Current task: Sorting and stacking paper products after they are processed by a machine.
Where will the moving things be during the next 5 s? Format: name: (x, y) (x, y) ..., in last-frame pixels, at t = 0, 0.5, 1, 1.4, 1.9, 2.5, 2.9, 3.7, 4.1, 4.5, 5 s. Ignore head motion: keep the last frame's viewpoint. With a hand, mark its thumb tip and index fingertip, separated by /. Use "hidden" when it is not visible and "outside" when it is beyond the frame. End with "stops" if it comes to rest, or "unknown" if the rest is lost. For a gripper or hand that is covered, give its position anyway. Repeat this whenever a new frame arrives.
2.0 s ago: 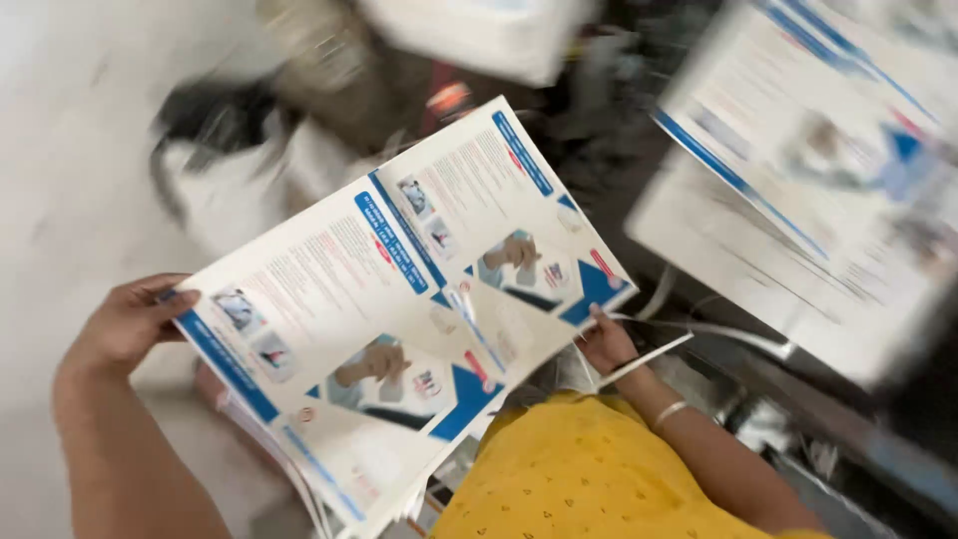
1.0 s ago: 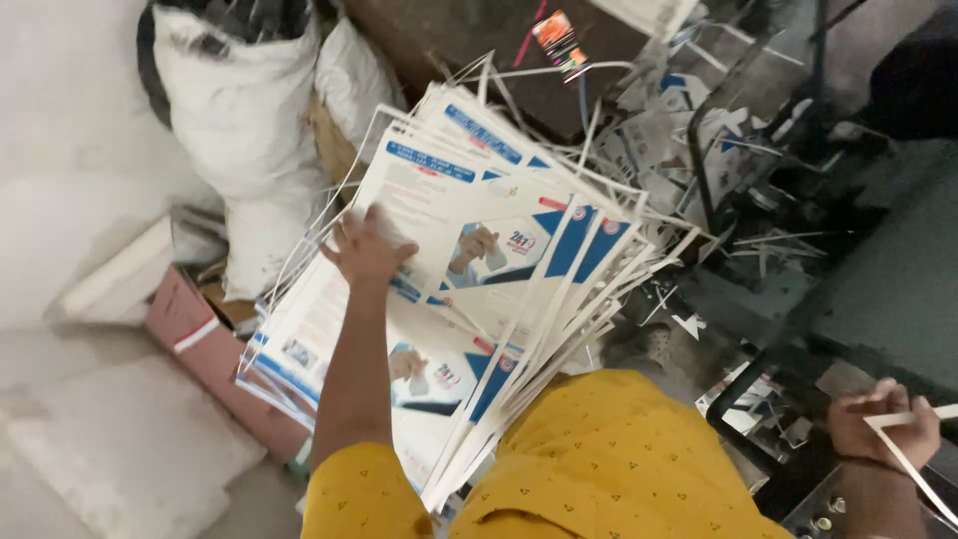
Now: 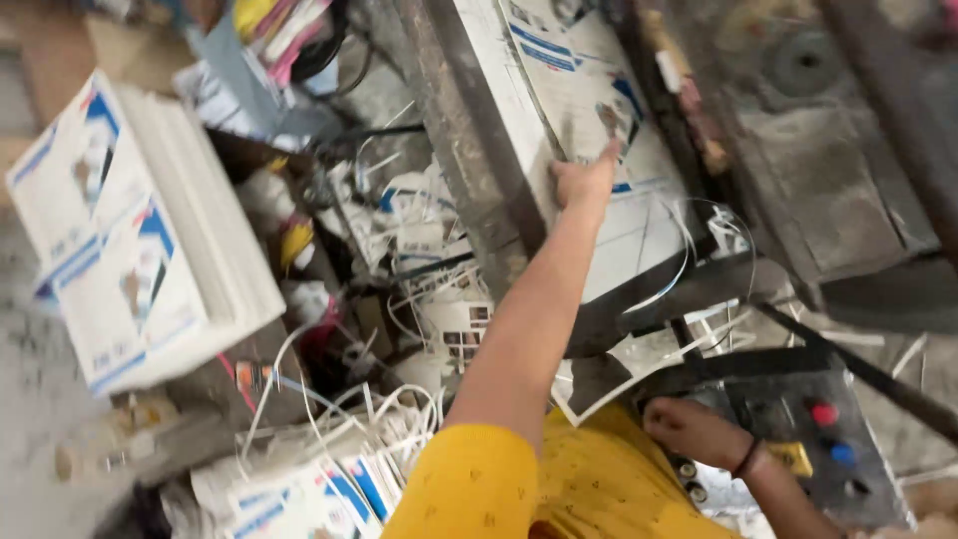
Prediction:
blue and white printed sheets: (576, 75) (400, 301) outside (393, 527) outside (395, 515) (398, 517) (386, 528) stops
left hand: (612, 150)/(559, 162) (279, 430)/(274, 415) outside outside outside (319, 470)/(290, 472) (330, 498)/(298, 501) (378, 503)/(344, 522) (382, 510)/(346, 531) unknown
right hand: (649, 427)/(649, 422) (562, 299)/(562, 321) (380, 379)/(362, 358) (443, 387)/(373, 382) (445, 396)/(417, 360) (452, 419)/(449, 379) (444, 424)/(430, 369) (577, 403)/(581, 365) (604, 396)/(604, 358) (593, 355)/(597, 326) (609, 294)/(621, 285)

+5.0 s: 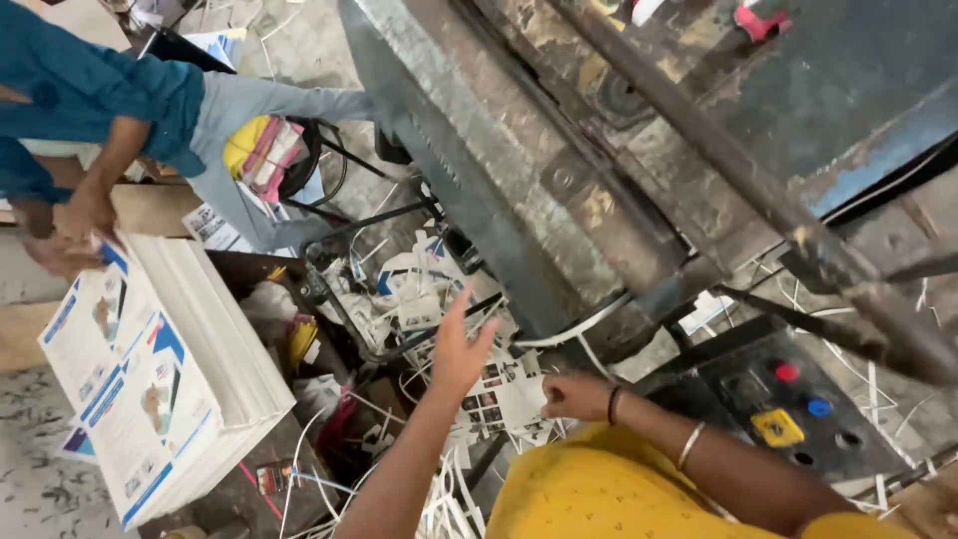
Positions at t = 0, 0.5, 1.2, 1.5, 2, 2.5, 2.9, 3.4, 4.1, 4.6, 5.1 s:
blue and white printed sheets: hidden (467, 144) outside outside outside outside outside outside hidden hidden hidden
blue and white printed sheets: hidden hidden (285, 299) hidden hidden hidden hidden (420, 234) outside outside outside
left hand: (492, 319)/(468, 285) (494, 234)/(470, 241) outside outside outside unknown
right hand: (545, 413)/(556, 400) (579, 370)/(583, 372) (424, 465)/(416, 459) outside/(402, 537) (418, 519)/(394, 505) (535, 455)/(533, 438) (544, 437)/(540, 436) (584, 348)/(572, 367) (415, 461)/(415, 457) (464, 494)/(413, 499) (490, 515)/(467, 474)

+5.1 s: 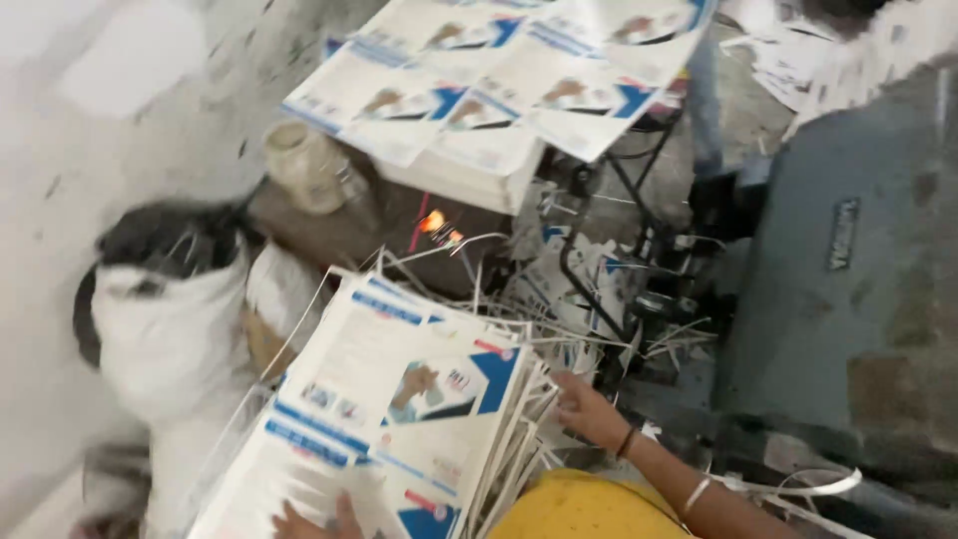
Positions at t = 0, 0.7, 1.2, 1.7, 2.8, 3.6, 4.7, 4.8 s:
blue and white printed sheets: hidden hidden (832, 252) (832, 252) hidden (846, 273) (400, 500) (407, 489)
left hand: (346, 490)/(293, 490) (649, 451)/(648, 437) (625, 485)/(627, 465) outside/(598, 513) (793, 519)/(802, 490) (748, 332)/(741, 321) outside outside
right hand: (552, 411)/(558, 373) (574, 387)/(573, 372) (558, 424)/(552, 407) (554, 477)/(534, 453) (700, 461)/(695, 419) (783, 493)/(763, 479) (581, 411)/(538, 353) (582, 412)/(531, 364)

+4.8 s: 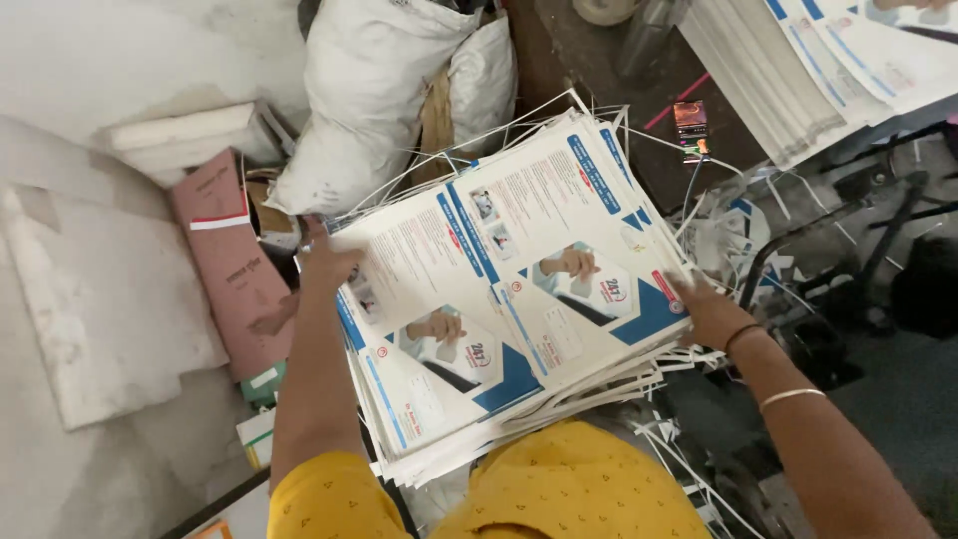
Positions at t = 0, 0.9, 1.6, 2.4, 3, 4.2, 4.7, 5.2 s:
blue and white printed sheets: (497, 284) (531, 274) (531, 274) (531, 274) (531, 274) (531, 274) hidden hidden
blue and white printed sheets: hidden hidden outside outside hidden outside (650, 301) (483, 310)
left hand: (358, 253)/(302, 222) (772, 508)/(801, 453) (800, 511)/(823, 483) (739, 530)/(781, 490) outside (848, 396)/(851, 382) (485, 213)/(484, 202) (311, 267)/(272, 258)
right hand: (684, 340)/(674, 270) (733, 351)/(732, 338) (745, 368)/(741, 347) (728, 373)/(703, 364) (938, 474)/(870, 424) outside (757, 381)/(724, 367) (653, 334)/(675, 315)

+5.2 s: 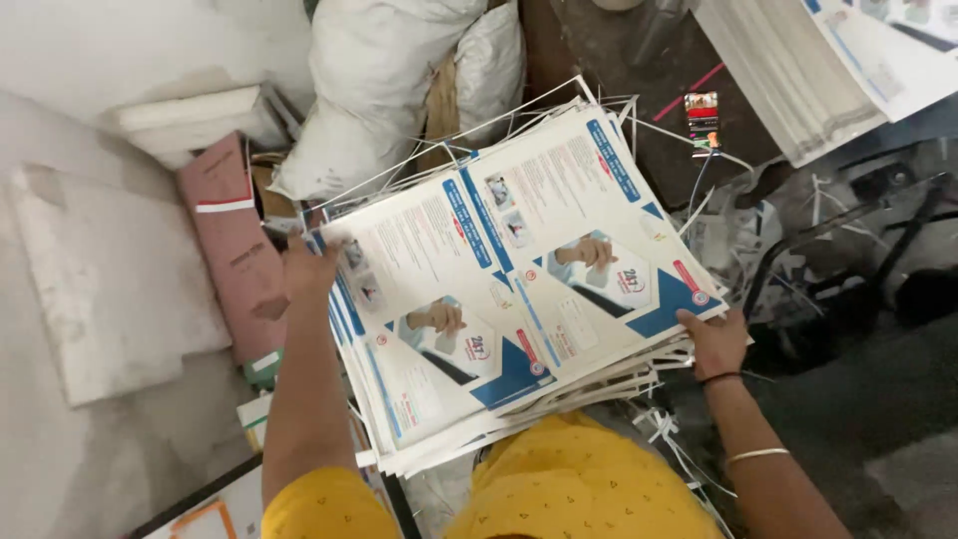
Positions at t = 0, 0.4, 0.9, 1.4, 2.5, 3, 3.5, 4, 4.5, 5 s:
blue and white printed sheets: (506, 281) (510, 282) (584, 240) hidden hidden hidden hidden hidden hidden hidden
blue and white printed sheets: outside outside outside outside (576, 307) (513, 308) (693, 271) (693, 271) (693, 271) hidden
blue and white printed sheets: hidden hidden hidden hidden hidden hidden hidden outside outside (644, 318)
left hand: (332, 234)/(293, 223) (361, 241)/(319, 203) (607, 260)/(599, 217) outside (383, 286)/(366, 269) (372, 323)/(353, 315) (651, 263)/(629, 222) outside (852, 289)/(859, 275) (404, 274)/(415, 250)
right hand: (679, 313)/(701, 295) (693, 323)/(688, 299) (722, 475)/(721, 473) (766, 488)/(760, 489) (765, 340)/(763, 337) (705, 362)/(706, 353) (751, 481)/(734, 472) (770, 510)/(756, 497) (786, 513)/(745, 485) (795, 340)/(761, 319)

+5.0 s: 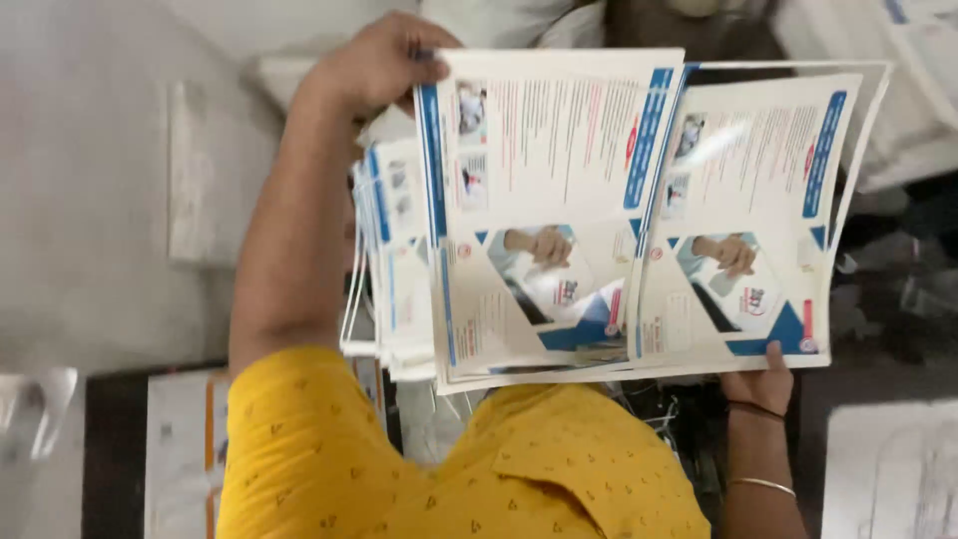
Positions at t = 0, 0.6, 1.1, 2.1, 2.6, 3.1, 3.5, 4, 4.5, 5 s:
blue and white printed sheets: (636, 225) (547, 230) (549, 239) (563, 257) stops
left hand: (446, 83)/(463, 71) (461, 162)/(418, 113) (475, 180)/(438, 133) unknown
right hand: (771, 341)/(746, 315) (713, 364)/(760, 293) (702, 373)/(740, 345) (817, 484)/(781, 425) (812, 446)/(794, 429) (827, 415)/(812, 397) outside (881, 447)/(943, 447) (796, 412)/(824, 394) (705, 411)/(729, 393)

